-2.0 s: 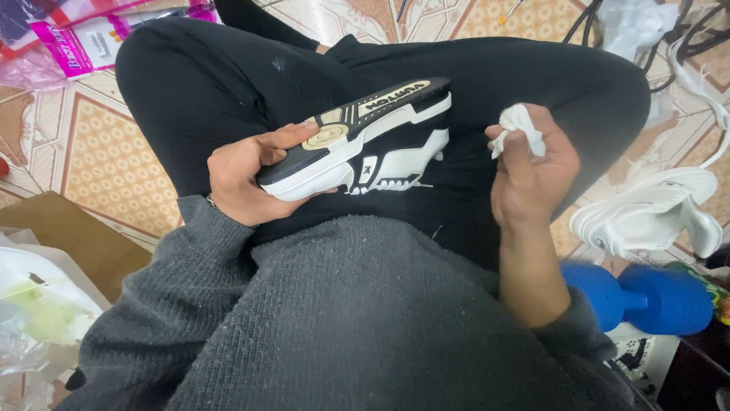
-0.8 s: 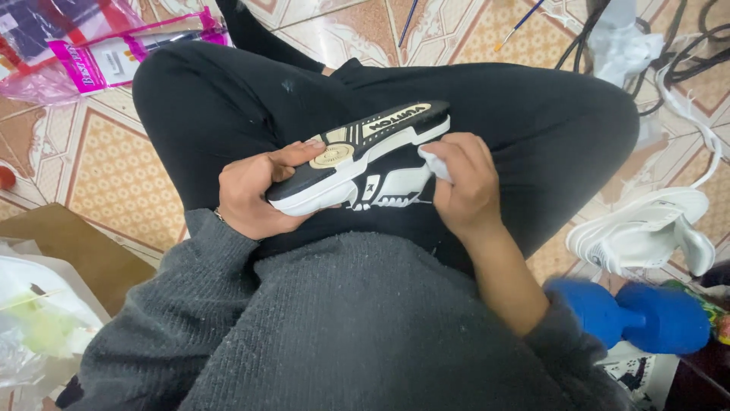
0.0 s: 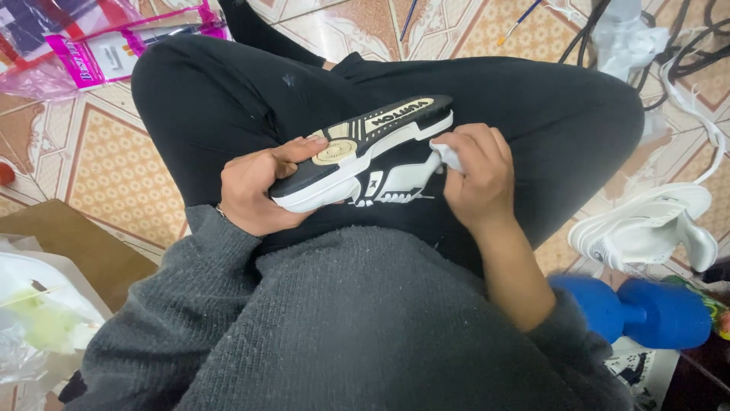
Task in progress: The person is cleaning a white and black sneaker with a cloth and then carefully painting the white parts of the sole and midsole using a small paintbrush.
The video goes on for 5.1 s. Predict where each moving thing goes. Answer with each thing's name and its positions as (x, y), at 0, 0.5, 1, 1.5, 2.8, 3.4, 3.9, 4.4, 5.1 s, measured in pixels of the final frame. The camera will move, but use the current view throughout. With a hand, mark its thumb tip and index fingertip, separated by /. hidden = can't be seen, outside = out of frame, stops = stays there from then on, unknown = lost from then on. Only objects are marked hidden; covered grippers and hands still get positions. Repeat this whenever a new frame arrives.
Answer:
black and white sneaker: (367, 156) (367, 157) (366, 155) (366, 154) (367, 154) (369, 149) (365, 152) (361, 155) (356, 144)
crumpled white cloth: (447, 156) (434, 157) (476, 148) (455, 153) (433, 162) (425, 160) (415, 154) (403, 167) (412, 165)
left hand: (327, 191)/(293, 173) (325, 191)/(293, 174) (326, 191)/(291, 169) (324, 188)/(286, 167) (330, 185)/(293, 167) (348, 177)/(287, 143) (345, 182)/(286, 148) (343, 180)/(290, 148) (340, 173)/(285, 148)
right hand: (461, 144)/(431, 144) (453, 150)/(421, 145) (484, 143)/(459, 137) (469, 149)/(444, 138) (445, 158)/(413, 146) (396, 155)/(399, 139) (404, 152)/(384, 137) (407, 155)/(379, 138) (400, 158)/(389, 151)

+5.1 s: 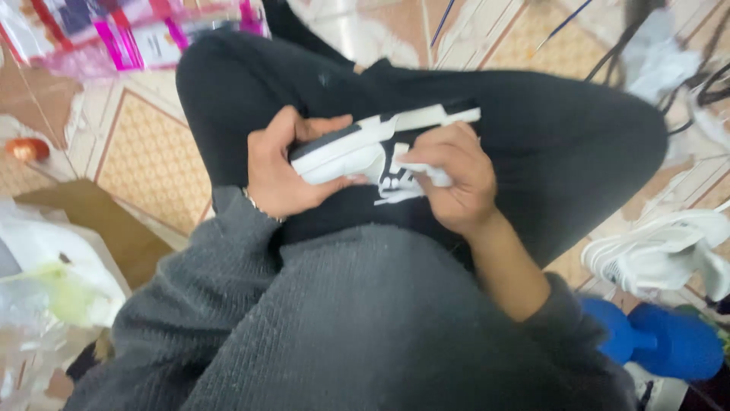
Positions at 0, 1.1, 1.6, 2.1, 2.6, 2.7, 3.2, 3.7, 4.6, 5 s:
black and white sneaker: (376, 148) outside outside outside outside outside outside outside outside outside
crumpled white cloth: (427, 172) outside stops
blue paintbrush with flat orange bristles: (443, 21) (443, 21) (443, 21) (443, 21) (443, 21) (443, 21) outside outside outside outside
left hand: (359, 176)/(309, 148) outside outside outside outside outside outside outside outside outside
right hand: (418, 165)/(408, 157) (432, 25)/outside outside outside outside outside outside outside outside outside

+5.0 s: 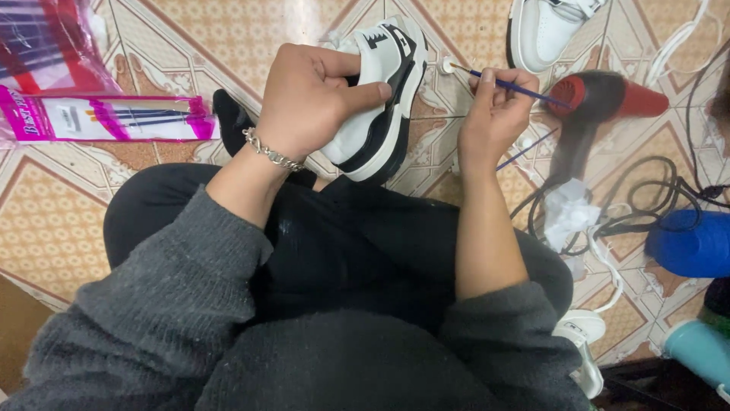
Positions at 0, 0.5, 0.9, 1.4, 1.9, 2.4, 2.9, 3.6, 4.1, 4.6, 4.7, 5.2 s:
black and white sneaker: (379, 100) (378, 103) (377, 101) (374, 101) (373, 113) (368, 121) (368, 131) (366, 134) stops
blue paintbrush with flat orange bristles: (510, 86) (506, 83) (503, 82) (515, 82) (560, 148) (480, 203) (473, 215) (466, 225) (450, 246) (459, 240) (456, 243) (461, 236)
left hand: (380, 93)/(378, 74) (379, 97)/(376, 84) (379, 99)/(379, 79) (378, 99)/(374, 80) (385, 101)/(373, 93) (386, 91)/(381, 88) (387, 97)/(381, 97) (390, 100)/(383, 97) (390, 101)/(382, 107) (389, 100)/(384, 104) (392, 100)/(387, 109) (390, 104)/(380, 111)
right hand: (488, 74)/(498, 74) (486, 73)/(498, 73) (481, 73)/(492, 73) (496, 71)/(508, 71) (559, 140)/(570, 133) (447, 188)/(468, 195) (427, 187)/(448, 200) (418, 195)/(441, 209) (398, 209)/(424, 225) (407, 202)/(431, 218) (405, 205)/(428, 220) (410, 201)/(432, 216)

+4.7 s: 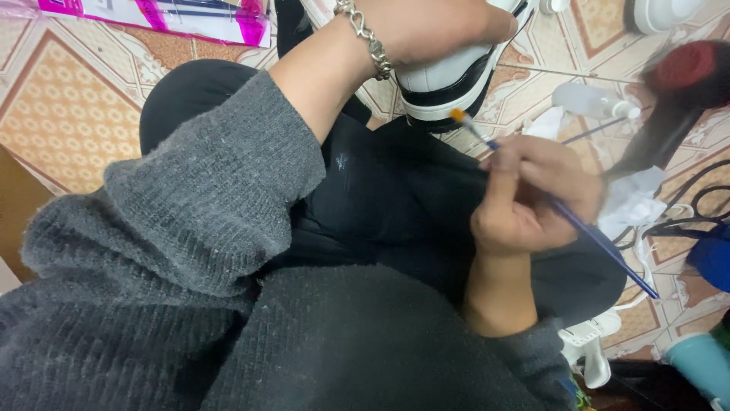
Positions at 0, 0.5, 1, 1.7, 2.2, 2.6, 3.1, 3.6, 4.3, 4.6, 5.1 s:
black and white sneaker: (455, 64) (454, 66) (453, 65) (450, 66) (447, 67) (447, 67) (456, 56) (456, 44) (457, 44) (459, 44) (464, 44)
blue paintbrush with flat orange bristles: (552, 201) (556, 194) (563, 192) (566, 190) (565, 182) (569, 184) (654, 98) (608, 54) (605, 51) (607, 50) (660, 98)
left hand: (506, 21)/(486, 35) (503, 26)/(477, 36) (501, 28)/(476, 40) (501, 29)/(480, 39) (497, 33)/(479, 38) (497, 32)/(474, 38) (488, 27)/(465, 31) (484, 11)/(454, 20) (482, 12)/(452, 20) (483, 11)/(453, 24) (492, 17)/(450, 36)
right hand: (509, 146)/(541, 165) (510, 143)/(543, 163) (518, 140)/(552, 159) (519, 138)/(552, 158) (519, 135)/(549, 151) (520, 136)/(553, 155) (628, 61)/(650, 67) (585, 26)/(595, 32) (580, 25)/(590, 29) (586, 25)/(596, 29) (648, 63)/(661, 68)

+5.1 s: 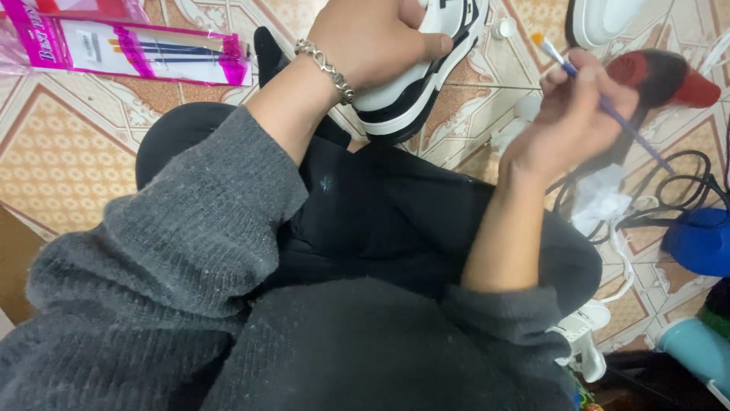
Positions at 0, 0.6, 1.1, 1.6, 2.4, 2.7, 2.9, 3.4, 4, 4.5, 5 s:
blue paintbrush with flat orange bristles: (601, 102) (505, 159) (500, 163) (505, 158) (513, 156) (514, 161) (506, 165) (496, 169) (498, 170) (496, 178) (493, 178)
left hand: (444, 41)/(409, 60) (441, 46)/(411, 57) (439, 51)/(405, 64) (439, 53)/(412, 59) (428, 68)/(407, 61) (394, 87)/(409, 68) (387, 78)/(387, 79) (389, 77)/(397, 81) (392, 80)/(407, 69) (391, 83)/(412, 66) (390, 84)/(401, 79)
right hand: (586, 72)/(598, 76) (475, 139)/(495, 141) (465, 140)/(486, 149) (465, 131)/(486, 140) (469, 128)/(491, 138) (465, 136)/(492, 143) (454, 141)/(484, 150) (442, 145)/(473, 153) (442, 144)/(472, 153) (440, 149)/(469, 157) (436, 150)/(467, 159)

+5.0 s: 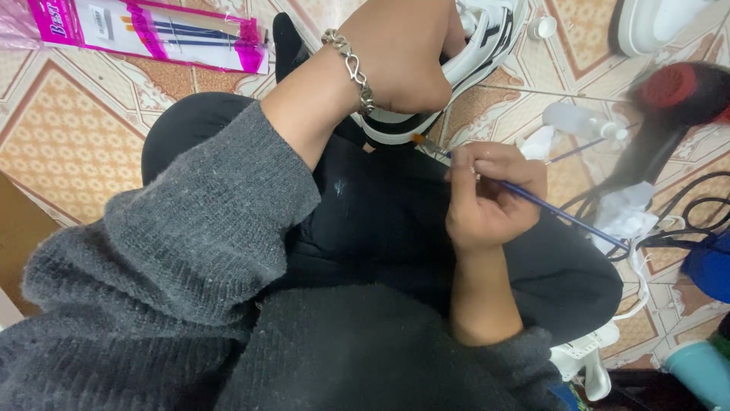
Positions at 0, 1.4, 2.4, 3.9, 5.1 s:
black and white sneaker: (456, 66) (457, 68) (458, 70) (459, 69) (443, 44)
blue paintbrush with flat orange bristles: (520, 192) (528, 182) (534, 176) (536, 170) (606, 106)
left hand: (416, 81)/(428, 76) (414, 81)/(430, 77) (420, 89)/(441, 65) (419, 90)/(436, 71) (455, 11)/(409, 35)
right hand: (461, 156)/(494, 169) (473, 147)/(505, 159) (477, 141)/(507, 154) (483, 133)/(511, 146) (589, 78)/(604, 86)

